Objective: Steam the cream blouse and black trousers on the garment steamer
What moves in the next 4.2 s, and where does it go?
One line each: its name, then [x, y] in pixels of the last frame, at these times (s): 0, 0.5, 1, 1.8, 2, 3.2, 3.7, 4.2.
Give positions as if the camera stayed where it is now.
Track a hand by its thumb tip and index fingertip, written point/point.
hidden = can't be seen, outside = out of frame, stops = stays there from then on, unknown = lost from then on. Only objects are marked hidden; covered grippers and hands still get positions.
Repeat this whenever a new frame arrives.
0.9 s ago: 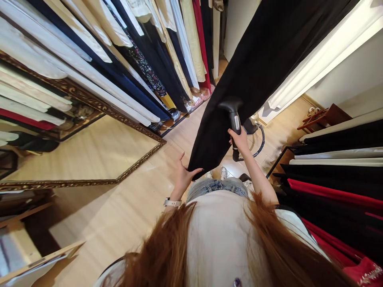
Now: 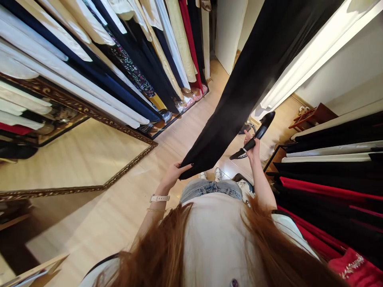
black trousers: [260, 68] [259, 78] [278, 93] [281, 72] [266, 75] [251, 68] [262, 60] [266, 47]
black handheld steamer head: [262, 129] [263, 136] [299, 153] [287, 153] [271, 142] [221, 136] [210, 136] [203, 133]
left hand: [194, 165]/[192, 165] [192, 153]/[194, 152] [219, 158]/[218, 157] [232, 116]/[230, 120] [219, 121]/[215, 124] [185, 146]/[180, 142] [184, 152]/[178, 146] [171, 148]/[168, 142]
right hand: [253, 138]/[252, 137] [255, 147]/[255, 147] [282, 166]/[282, 164] [271, 154]/[271, 157] [257, 145]/[256, 148] [233, 151]/[232, 143] [223, 149]/[221, 139] [215, 145]/[215, 138]

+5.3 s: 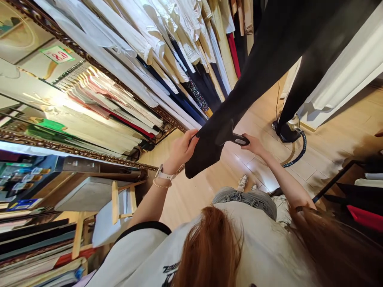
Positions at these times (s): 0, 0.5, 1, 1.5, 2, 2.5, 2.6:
black trousers: [281, 48] [281, 41] [281, 46] [276, 53] [282, 47] [277, 54] [278, 55]
black handheld steamer head: [229, 135] [234, 127] [244, 114] [224, 141] [223, 141] [221, 143] [220, 144]
left hand: [197, 137]/[198, 132] [193, 132]/[196, 126] [190, 130]/[193, 126] [192, 131]/[194, 128] [197, 126]/[200, 123] [196, 120]/[201, 118] [197, 120]/[201, 118]
right hand: [242, 145]/[242, 137] [240, 139]/[242, 132] [245, 128]/[248, 122] [233, 151]/[233, 144] [232, 154]/[233, 146] stops

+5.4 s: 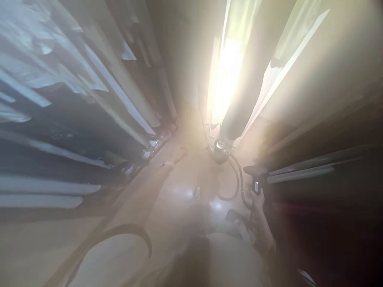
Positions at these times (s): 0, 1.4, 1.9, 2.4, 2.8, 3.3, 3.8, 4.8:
black trousers: [251, 76] hidden [273, 85] [249, 94] [232, 100] [221, 93] [213, 87] [214, 82]
black handheld steamer head: hidden [275, 159] [253, 161] [241, 156] [231, 155] [207, 131] [211, 110] [200, 118]

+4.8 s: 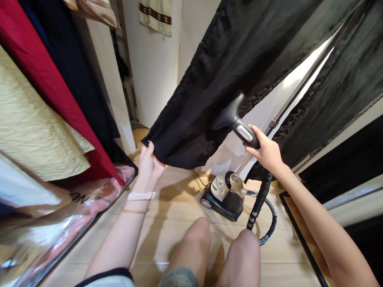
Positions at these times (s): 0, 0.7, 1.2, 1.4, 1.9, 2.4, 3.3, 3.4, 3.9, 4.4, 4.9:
black trousers: [236, 68] [241, 61] [238, 69] [239, 67] [256, 89] [275, 91] [257, 110] [256, 112] [255, 112] [256, 112] [263, 111]
black handheld steamer head: [233, 120] [219, 127] [225, 122] [225, 138] [292, 136] [268, 125] [235, 155] [230, 157] [238, 148] [230, 157] [238, 147]
left hand: [153, 141]/[153, 138] [153, 141]/[154, 138] [158, 141]/[160, 138] [156, 138]/[155, 142] [166, 143]/[165, 147] [201, 163]/[198, 171] [193, 166]/[189, 162] [193, 167]/[189, 162] [191, 167]/[184, 164] stops
right hand: [248, 146]/[248, 126] [237, 153]/[235, 133] [240, 147]/[240, 128] [240, 165]/[239, 147] [283, 167]/[298, 155] [268, 162]/[281, 144] [245, 184]/[249, 166] [245, 184]/[247, 166] [246, 180]/[252, 163] [243, 183]/[246, 165] [248, 179]/[252, 162]

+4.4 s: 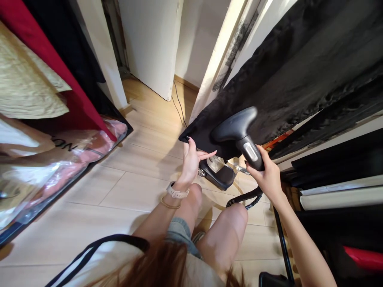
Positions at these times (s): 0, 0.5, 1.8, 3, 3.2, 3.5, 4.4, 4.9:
black trousers: [287, 80] [297, 81] [291, 73] [320, 76] [307, 83] [299, 86] [283, 90] [291, 86]
black handheld steamer head: [239, 132] [250, 122] [275, 116] [349, 121] [290, 131] [262, 138] [265, 139] [324, 122]
left hand: [190, 134]/[182, 130] [192, 135]/[185, 130] [186, 136]/[181, 129] [235, 150]/[231, 148] [234, 153]/[230, 152] [222, 153]/[221, 157] [222, 150]/[220, 147] [235, 157]/[230, 153]
right hand: [248, 162]/[255, 144] [254, 159]/[262, 142] [271, 161]/[284, 141] [319, 167]/[343, 150] [295, 170]/[305, 150] [280, 168]/[284, 148] [283, 168]/[289, 148] [312, 170]/[332, 149]

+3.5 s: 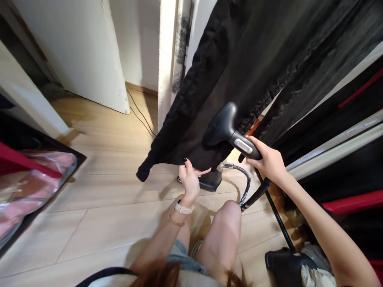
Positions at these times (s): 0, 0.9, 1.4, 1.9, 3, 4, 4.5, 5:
black trousers: [245, 72] [233, 78] [236, 73] [226, 89] [233, 92] [240, 87] [237, 91] [241, 92]
black handheld steamer head: [226, 131] [229, 131] [271, 102] [261, 114] [241, 138] [233, 143] [252, 127] [229, 150]
left hand: [188, 157]/[191, 161] [186, 153]/[188, 151] [202, 157]/[200, 154] [192, 155]/[193, 153] [194, 156]/[195, 154] [186, 158]/[186, 156] [185, 157]/[188, 155] [184, 158]/[190, 155]
right hand: [249, 156]/[248, 136] [251, 156]/[252, 134] [273, 150]/[284, 126] [267, 155]/[276, 133] [257, 170]/[258, 150] [251, 173]/[252, 153] [259, 168]/[267, 146] [249, 178]/[250, 157]

